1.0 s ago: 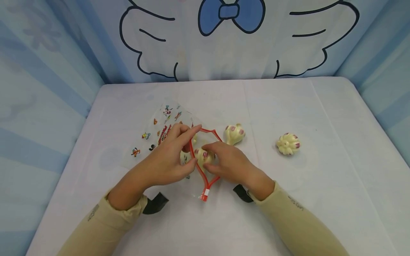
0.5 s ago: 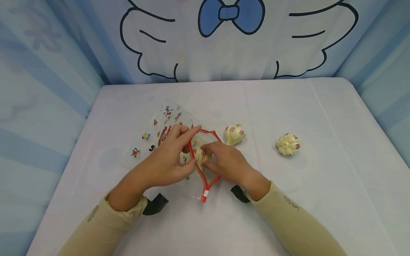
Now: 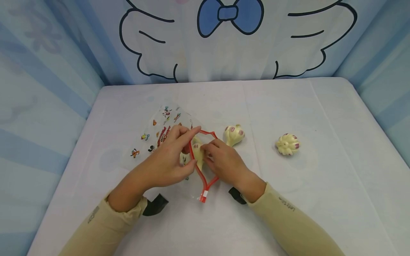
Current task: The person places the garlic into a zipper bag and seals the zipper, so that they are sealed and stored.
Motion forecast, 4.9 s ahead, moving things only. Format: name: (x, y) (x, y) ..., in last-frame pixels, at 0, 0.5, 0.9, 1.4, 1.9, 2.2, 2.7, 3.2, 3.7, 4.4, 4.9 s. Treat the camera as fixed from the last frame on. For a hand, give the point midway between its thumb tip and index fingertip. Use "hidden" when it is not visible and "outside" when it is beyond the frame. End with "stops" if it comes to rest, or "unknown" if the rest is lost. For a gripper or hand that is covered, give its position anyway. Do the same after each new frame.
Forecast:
right hand: (204, 154) (202, 155) (199, 154) (199, 155) (210, 156) (226, 143) (234, 131) (232, 131) (237, 132) (238, 133) (237, 139)

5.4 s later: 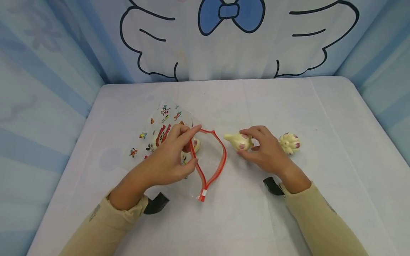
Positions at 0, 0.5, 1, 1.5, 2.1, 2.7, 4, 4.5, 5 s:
garlic bulb: (241, 142) (237, 147) (223, 160) (213, 162) (205, 160) (201, 157) (195, 153) stops
right hand: (240, 142) (238, 149) (226, 160) (214, 162) (209, 162) (205, 161) (198, 153) (199, 154) (231, 153)

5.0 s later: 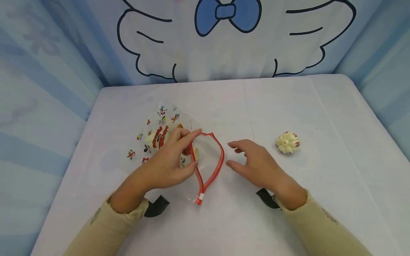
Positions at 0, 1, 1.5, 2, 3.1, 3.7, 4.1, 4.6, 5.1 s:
garlic bulb: (288, 143) (287, 141) (287, 142) (284, 143) (247, 154) (222, 158) (213, 158) (209, 157) (206, 160)
left hand: (201, 147) (198, 135) (195, 127) (196, 126) (198, 131) (199, 133) (200, 134) (202, 135) (205, 139)
right hand: (230, 153) (281, 136) (293, 137) (287, 138) (249, 154) (225, 158) (216, 159) (212, 160) (207, 160)

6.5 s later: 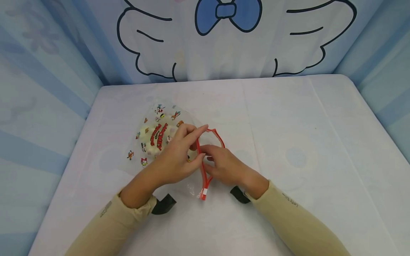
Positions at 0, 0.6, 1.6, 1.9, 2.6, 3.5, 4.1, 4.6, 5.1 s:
left hand: (207, 141) (206, 141) (206, 139) (205, 144) (207, 192) (203, 192) (200, 184) (199, 183) (198, 180)
right hand: (200, 157) (211, 156) (219, 157) (219, 157) (219, 159) (213, 174) (205, 179) (202, 180) (200, 177)

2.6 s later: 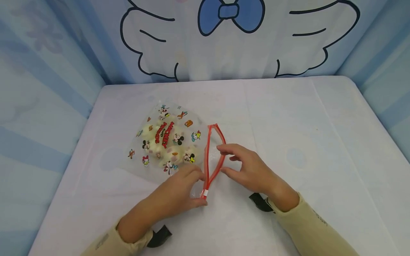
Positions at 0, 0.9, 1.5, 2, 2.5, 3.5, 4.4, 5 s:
left hand: (207, 192) (204, 191) (201, 183) (200, 182) (199, 179) (196, 178) stops
right hand: (221, 159) (214, 173) (206, 178) (203, 180) (201, 177) (206, 168) (216, 155) (221, 151)

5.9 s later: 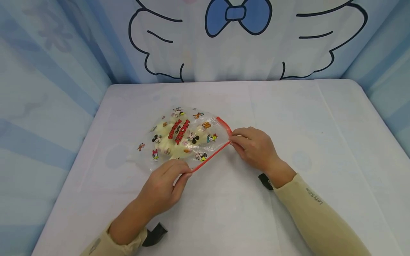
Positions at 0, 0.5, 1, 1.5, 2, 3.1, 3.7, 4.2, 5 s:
clear cartoon-print bag with red zipper: (183, 139) (186, 139) (188, 140) (188, 140) (193, 140) stops
left hand: (193, 172) (193, 176) (195, 179) (194, 178) (199, 182) (201, 184) (202, 183) (203, 183) (203, 186)
right hand: (231, 141) (234, 137) (234, 133) (235, 133) (239, 136) (240, 130) (230, 120) (235, 119) (242, 114)

